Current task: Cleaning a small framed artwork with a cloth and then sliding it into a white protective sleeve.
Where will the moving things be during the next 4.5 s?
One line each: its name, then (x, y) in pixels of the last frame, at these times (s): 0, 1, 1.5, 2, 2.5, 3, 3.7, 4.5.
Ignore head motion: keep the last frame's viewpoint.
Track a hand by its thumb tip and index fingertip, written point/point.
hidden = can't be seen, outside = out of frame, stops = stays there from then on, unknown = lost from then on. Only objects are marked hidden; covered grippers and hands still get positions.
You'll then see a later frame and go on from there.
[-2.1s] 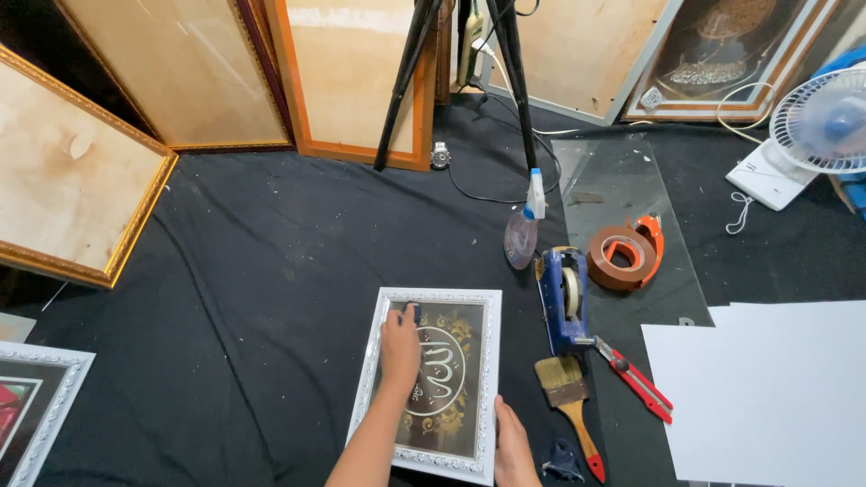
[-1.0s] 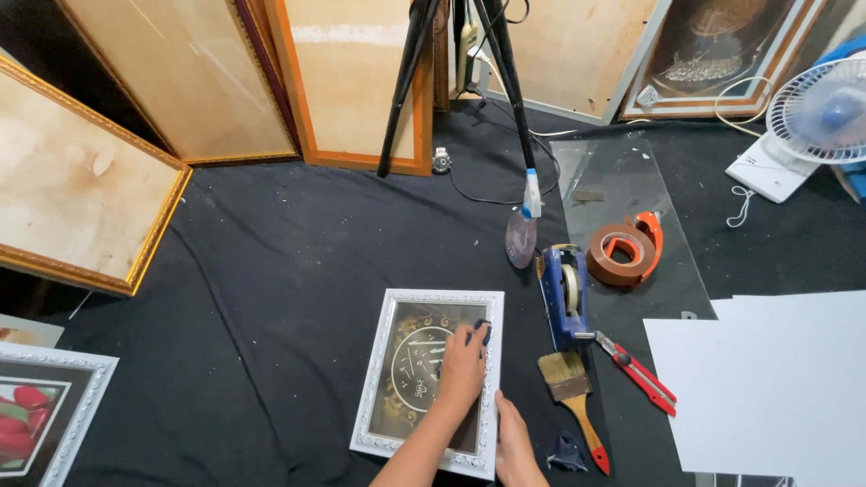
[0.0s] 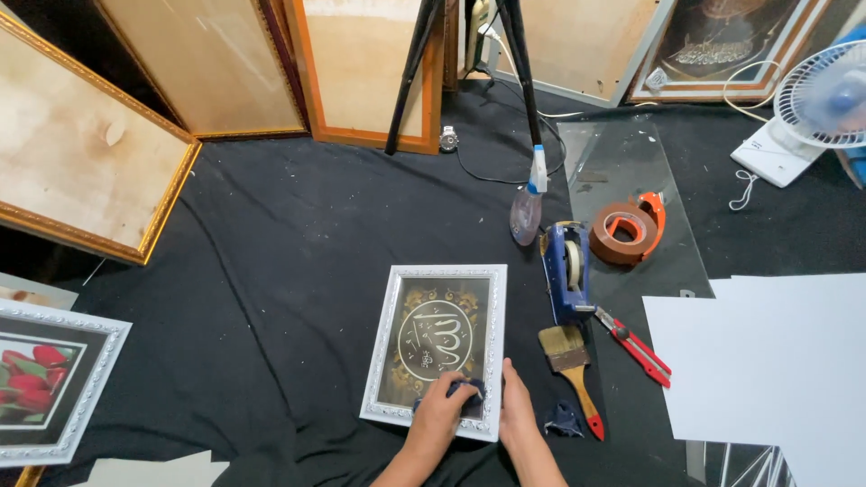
dark blue wiping cloth: (465, 391) (456, 338) (451, 401) (447, 293) (434, 321) (427, 394) (428, 286) (403, 384)
left hand: (453, 409)/(474, 392) (446, 355)/(463, 337) (443, 416)/(457, 400) (431, 313)/(448, 291) (428, 333)/(438, 315) (407, 419)/(434, 395) (411, 308)/(425, 279) (385, 409)/(405, 383)

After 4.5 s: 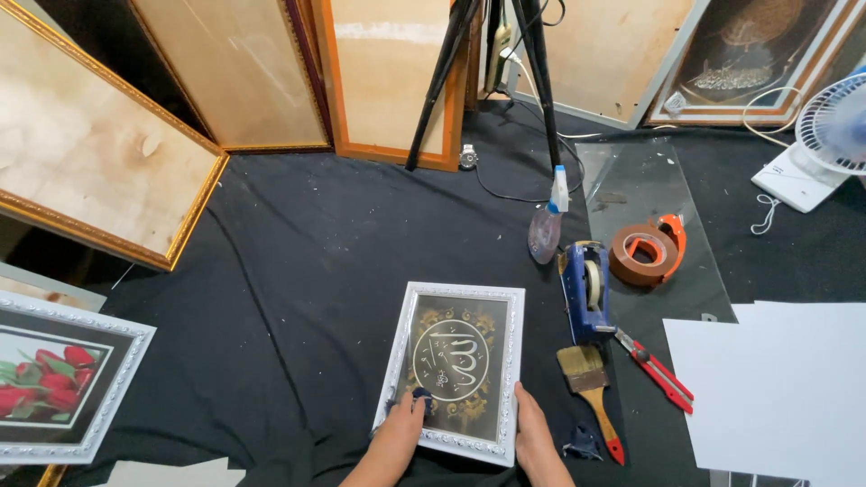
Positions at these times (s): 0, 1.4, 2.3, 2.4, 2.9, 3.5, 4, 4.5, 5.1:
dark blue wiping cloth: (419, 398) (412, 348) (417, 329) (418, 313) (466, 305) (476, 321) (433, 329) (494, 353) (414, 356)
left hand: (402, 422)/(422, 396) (395, 369)/(410, 340) (408, 350)/(413, 320) (412, 329)/(412, 303) (469, 321)/(463, 295) (466, 339)/(476, 313) (435, 347)/(430, 321) (490, 376)/(497, 345) (410, 377)/(409, 347)

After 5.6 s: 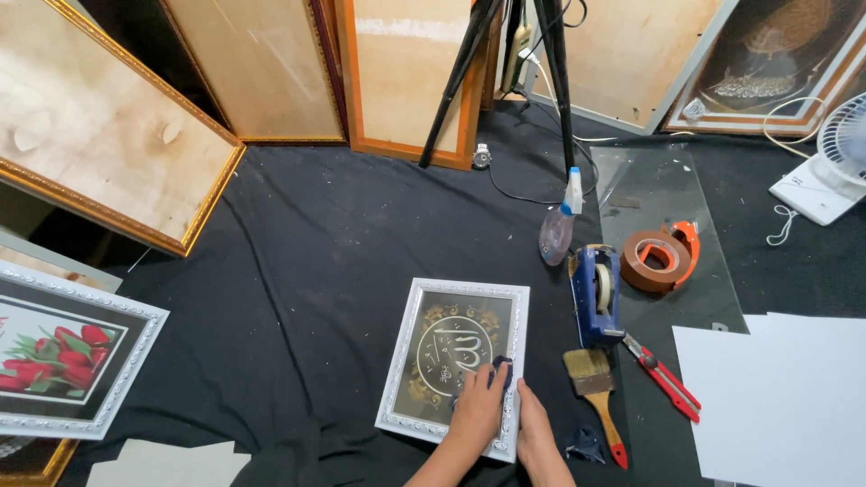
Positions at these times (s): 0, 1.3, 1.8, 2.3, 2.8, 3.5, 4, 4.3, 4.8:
dark blue wiping cloth: (501, 371) (482, 397) (394, 401) (479, 423) (480, 428) (503, 357) (499, 334) (473, 411) (483, 301)
left hand: (493, 398)/(504, 364) (479, 421)/(483, 391) (398, 404)/(394, 404) (474, 447)/(479, 415) (476, 452)/(478, 419) (494, 381)/(504, 346) (480, 353)/(504, 325) (463, 436)/(494, 408) (460, 315)/(487, 296)

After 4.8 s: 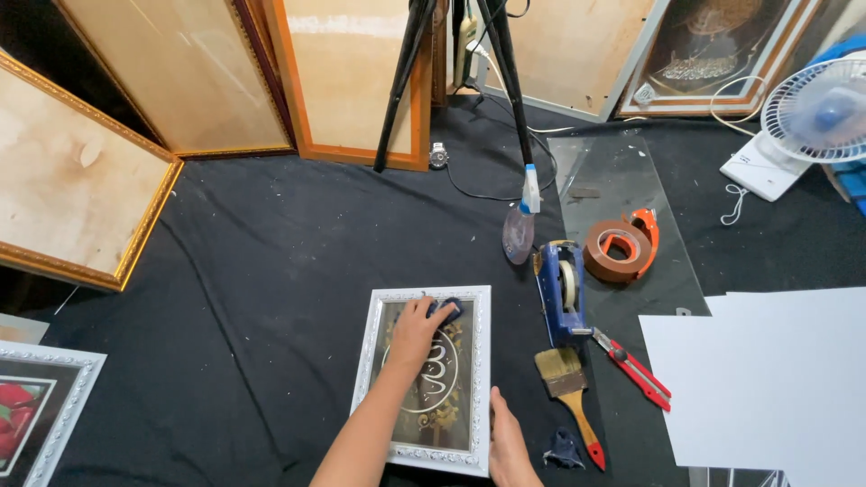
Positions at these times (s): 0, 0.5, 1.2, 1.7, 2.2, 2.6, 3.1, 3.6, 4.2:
dark blue wiping cloth: (447, 310) (420, 394) (411, 307) (383, 377) (381, 350) (389, 305) (422, 313) (473, 354) (452, 422)
left hand: (424, 326)/(449, 305) (385, 415)/(432, 389) (386, 326)/(409, 296) (362, 401)/(381, 366) (370, 367)/(373, 339) (389, 327)/(380, 296) (410, 337)/(416, 302) (464, 375)/(474, 344) (445, 450)/(445, 407)

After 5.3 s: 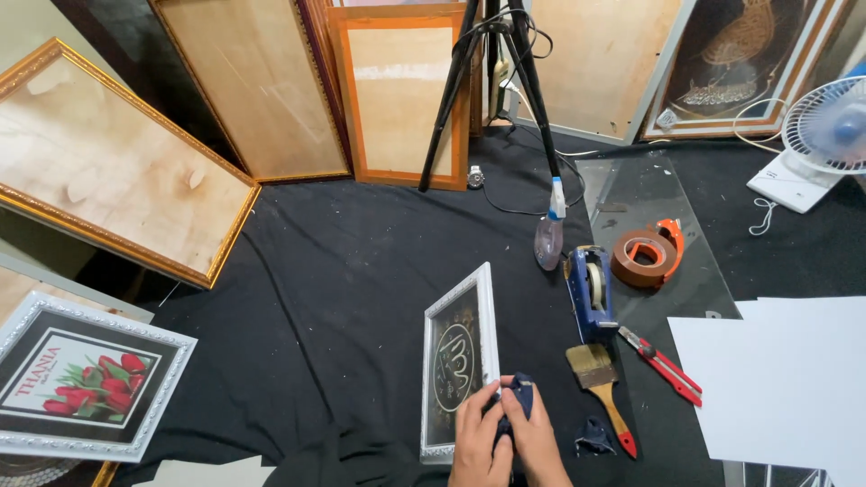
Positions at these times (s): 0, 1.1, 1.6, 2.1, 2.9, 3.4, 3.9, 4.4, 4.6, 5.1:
white-framed calligraphy artwork: (459, 365) (468, 352) (474, 371) (480, 371) (477, 367) (480, 359) (471, 354) (482, 350) (469, 352) (482, 348)
dark blue wiping cloth: (517, 399) (557, 392) (491, 353) (465, 351) (497, 324) (413, 376) (524, 293) (402, 363) (500, 300) (417, 353)
left hand: (500, 433)/(510, 397) (439, 417)/(438, 382) (426, 416)/(434, 389) (438, 418)/(434, 394) (436, 412)/(433, 392) (420, 403)/(423, 386) (427, 400)/(428, 376) (421, 399)/(418, 378) (426, 397)/(427, 379) (423, 396)/(424, 372)
right hand: (506, 387)/(499, 383) (584, 383)/(590, 370) (485, 360)/(489, 341) (449, 398)/(434, 380) (482, 354)/(480, 346) (369, 410)/(378, 404) (520, 297)/(512, 305) (375, 414)/(373, 393) (470, 332)/(474, 326) (372, 393)/(379, 381)

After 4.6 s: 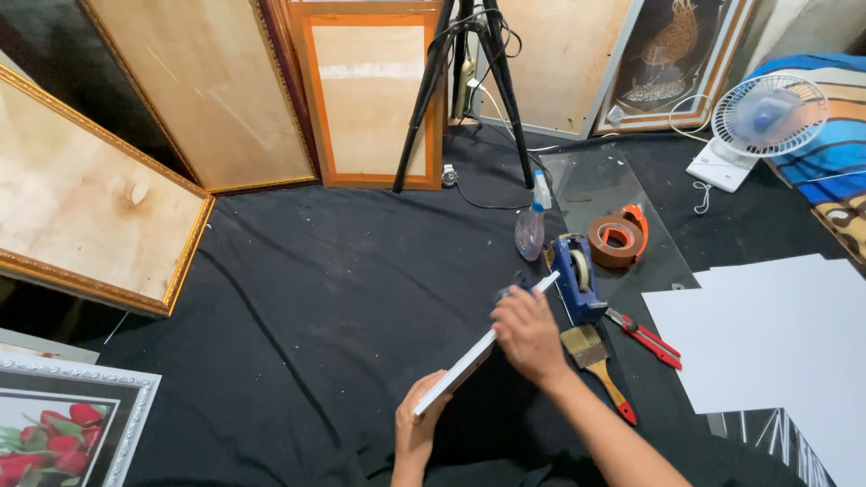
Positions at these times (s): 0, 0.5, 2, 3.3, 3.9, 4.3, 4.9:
white-framed calligraphy artwork: (486, 345) (489, 340) (487, 348) (513, 335) (496, 353) (503, 359) (499, 367)
dark blue wiping cloth: (518, 288) (449, 350) (537, 301) (524, 305) (525, 317) (482, 350) (539, 342)
left hand: (449, 395)/(447, 377) (436, 397)/(435, 372) (487, 356)/(483, 342) (438, 361)/(434, 345) (430, 376)/(428, 371) (436, 392)/(428, 381) (438, 389)/(433, 382)
right hand: (495, 323)/(492, 317) (411, 397)/(412, 384) (567, 278)/(537, 290) (477, 345)/(500, 329) (498, 360)/(505, 335) (437, 390)/(446, 381) (497, 359)/(498, 366)

